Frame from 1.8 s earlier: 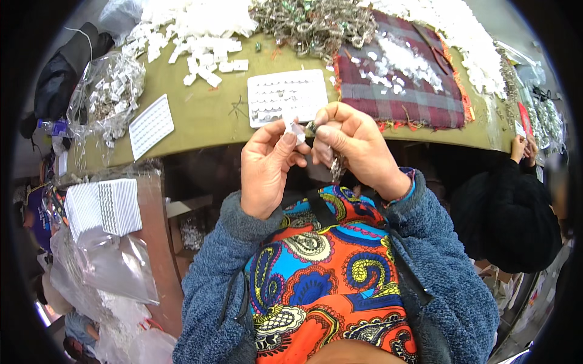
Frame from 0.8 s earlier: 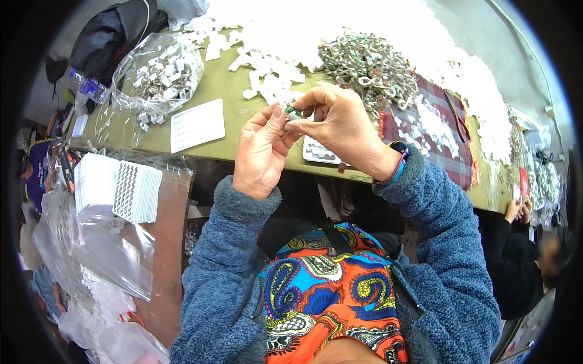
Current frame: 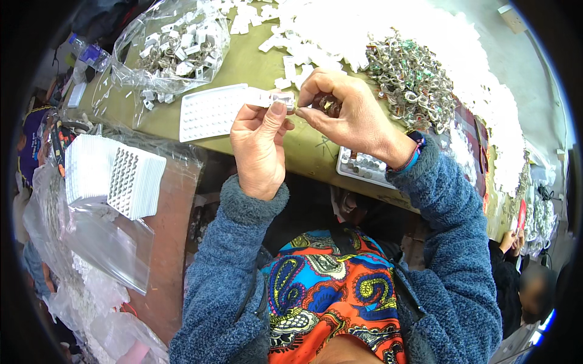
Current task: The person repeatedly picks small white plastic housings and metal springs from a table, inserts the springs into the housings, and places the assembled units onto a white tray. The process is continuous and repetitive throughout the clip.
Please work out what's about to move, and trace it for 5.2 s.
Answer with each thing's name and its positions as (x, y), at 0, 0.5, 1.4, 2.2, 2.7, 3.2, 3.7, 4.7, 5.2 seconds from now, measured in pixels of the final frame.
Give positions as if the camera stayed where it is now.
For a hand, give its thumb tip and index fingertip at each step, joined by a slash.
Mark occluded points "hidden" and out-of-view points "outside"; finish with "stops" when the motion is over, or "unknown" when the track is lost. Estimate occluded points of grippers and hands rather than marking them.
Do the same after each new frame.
white hinged plastic housing: (276, 99) (281, 102) (264, 105) (307, 111) (351, 177) (367, 187) (367, 182) (363, 178) (348, 182)
coiled wire with green circuit board: (326, 105) (332, 109) (316, 98) hidden hidden (374, 200) (378, 198) (370, 207) (365, 202)
left hand: (275, 101)/(274, 97) (290, 103)/(286, 98) (277, 107)/(269, 104) (298, 111)/(311, 103) (353, 183)/(358, 171) (361, 193)/(368, 186) (361, 188)/(367, 181) (348, 181)/(358, 173) (346, 185)/(354, 181)
right hand: (303, 113)/(304, 103) (308, 115)/(318, 106) (298, 108)/(299, 103) (322, 119)/(320, 107) (362, 183)/(365, 178) (404, 144)/(402, 135) (397, 141)/(401, 133) (373, 184)/(375, 167) (386, 159)/(393, 138)

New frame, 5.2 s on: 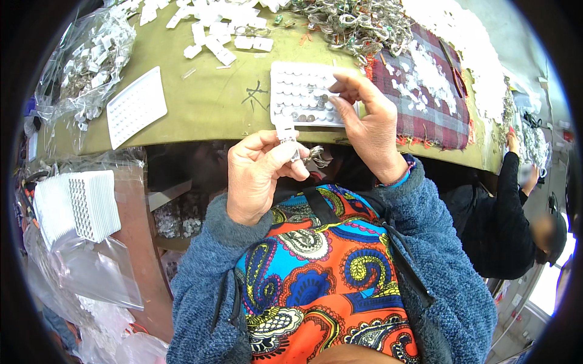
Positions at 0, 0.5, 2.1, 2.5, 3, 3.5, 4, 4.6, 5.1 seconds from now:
white hinged plastic housing: (288, 138) (269, 119) (305, 128) (317, 131) (338, 140) (376, 147) (380, 166) (367, 165) (352, 151)
coiled wire with green circuit board: (317, 157) (292, 143) (329, 158) (329, 158) (353, 164) (375, 170) (394, 176) (380, 176) (366, 161)
left hand: (286, 143)/(296, 135) (263, 123)/(274, 115) (301, 135)/(310, 131) (309, 138)/(317, 133) (332, 127)/(346, 132) (366, 130)/(372, 138) (376, 153)/(376, 152) (366, 158)/(366, 157) (342, 146)/(350, 141)
right hand: (334, 99)/(335, 72) (325, 104)/(315, 86) (332, 97)/(324, 89) (314, 122)/(319, 119) (342, 157)/(355, 143) (370, 157)/(387, 148) (408, 98)/(410, 93) (386, 82)/(387, 73) (387, 111)/(383, 107)

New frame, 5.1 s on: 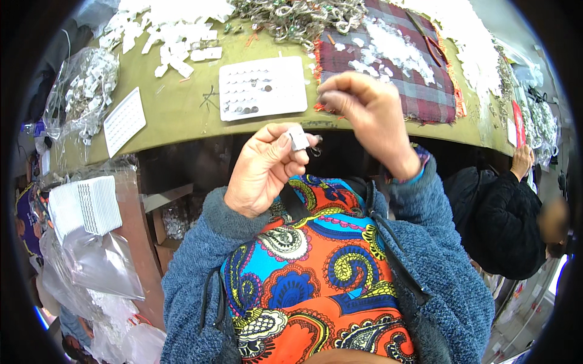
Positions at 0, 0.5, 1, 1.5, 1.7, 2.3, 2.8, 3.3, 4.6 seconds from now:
white hinged plastic housing: (298, 138) (291, 133) (270, 130) (225, 127) (204, 125) (187, 131) (190, 137) (188, 136) (225, 131)
white hinged plastic housing: (206, 55) (206, 55) (206, 55) (206, 55) (206, 55) (201, 57) (192, 117) (199, 119) (250, 114)
left hand: (285, 135)/(296, 129) (272, 130)/(289, 121) (253, 128)/(266, 118) (214, 128)/(225, 120) (191, 126)/(204, 114) (178, 110)/(195, 110) (177, 118)/(203, 113) (189, 128)/(212, 116) (251, 122)/(249, 105)
right hand: (331, 92)/(326, 88) (305, 127)/(304, 123) (281, 124)/(282, 118) (236, 126)/(231, 115) (213, 109)/(212, 102) (213, 61)/(211, 53) (218, 112)/(208, 108) (251, 32)/(246, 32) (279, 102)/(278, 86)

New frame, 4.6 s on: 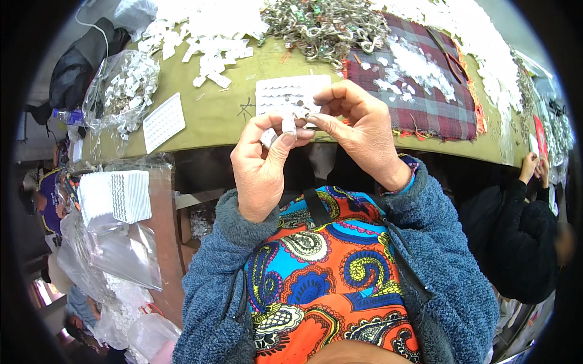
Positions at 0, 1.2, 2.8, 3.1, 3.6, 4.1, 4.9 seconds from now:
white hinged plastic housing: (269, 138) (275, 149) (289, 148) (281, 146) (281, 150) (279, 153) (271, 162)
white hinged plastic housing: (290, 126) (298, 140) (302, 134) (297, 138) (298, 142) (295, 139) (287, 149)
coiled wire with green circuit board: (310, 118) (304, 140) (314, 146) (313, 145) (314, 147) (316, 160) (308, 159)
left hand: (291, 132)/(289, 118) (286, 141)/(292, 131) (301, 141)/(306, 134) (303, 144)/(298, 133) (307, 147)/(298, 138) (287, 144)/(300, 136) (286, 157)/(293, 147)
right hand: (313, 117)/(313, 104) (308, 151)/(307, 137) (314, 151)/(315, 141) (320, 154)/(320, 147) (318, 149)/(321, 145) (324, 150)/(319, 145) (317, 118)/(318, 110)

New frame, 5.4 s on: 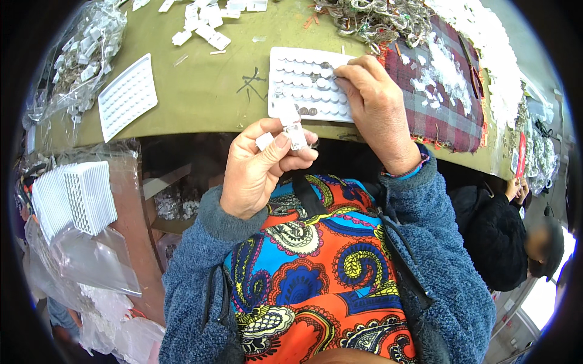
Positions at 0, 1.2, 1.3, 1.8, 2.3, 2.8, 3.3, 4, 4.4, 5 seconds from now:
white hinged plastic housing: (265, 141) (265, 146) (265, 145) (272, 139) (273, 138) (299, 148) hidden hidden (342, 132) (292, 141)
white hinged plastic housing: (293, 127) (292, 132) (293, 131) (300, 126) (298, 113) (325, 140) (332, 143) (363, 131) (361, 138) (323, 142)
coiled wire with green circuit board: (312, 144) (312, 145) (312, 145) hidden hidden hidden hidden hidden (376, 150) hidden
left hand: (281, 135)/(292, 120) (290, 139)/(295, 130) (292, 139)/(296, 130) (288, 134)/(300, 120) (293, 130)/(305, 120) (323, 147)/(324, 146) (318, 133)/(331, 139) (349, 114)/(360, 124) (354, 125)/(356, 130) (304, 137)/(322, 126)
right hand: (344, 84)/(338, 73) (324, 114)/(326, 91) (318, 112)/(318, 90) (317, 131)/(317, 122) (320, 149)/(315, 126) (325, 131)/(322, 127) (330, 161)/(342, 151) (365, 149)/(379, 130) (415, 88)/(418, 82) (340, 144)/(343, 138)

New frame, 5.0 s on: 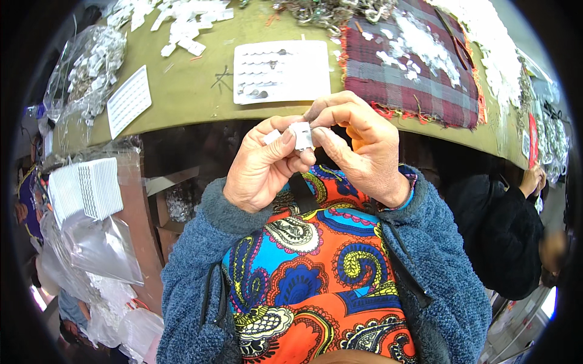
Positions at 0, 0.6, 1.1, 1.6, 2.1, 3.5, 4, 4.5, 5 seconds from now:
white hinged plastic housing: (271, 137) (248, 142) (239, 142) (229, 141) (219, 141) (230, 155) (231, 159) stops
white hinged plastic housing: (302, 136) (278, 137) (195, 136) (204, 130) hidden (243, 152) (244, 153) (248, 149) hidden
white hinged plastic housing: (191, 45) (191, 45) (191, 45) (201, 51) (227, 127) (249, 139) (254, 137) stops
coiled wire with green circuit board: hidden hidden (219, 124) (225, 121) (262, 131) hidden (230, 123) (241, 125) hidden
coiled wire with green circuit board: hidden hidden hidden hidden hidden (280, 147) (279, 151) (271, 141) (269, 143)
left hand: (281, 132)/(300, 120) (264, 134)/(278, 126) (191, 118)/(204, 117) (192, 108)/(214, 103) (222, 139)/(254, 125) (264, 150)/(259, 134) (267, 149)/(261, 132) (262, 148)/(264, 132) (251, 143)/(259, 129)
right hand: (315, 135)/(316, 128) (294, 136)/(294, 130) (209, 66)/(216, 58) (215, 51)/(217, 38) (255, 74)/(237, 65) (273, 162)/(273, 144) (287, 150)/(273, 143) (274, 143)/(277, 141) (274, 158)/(272, 144)

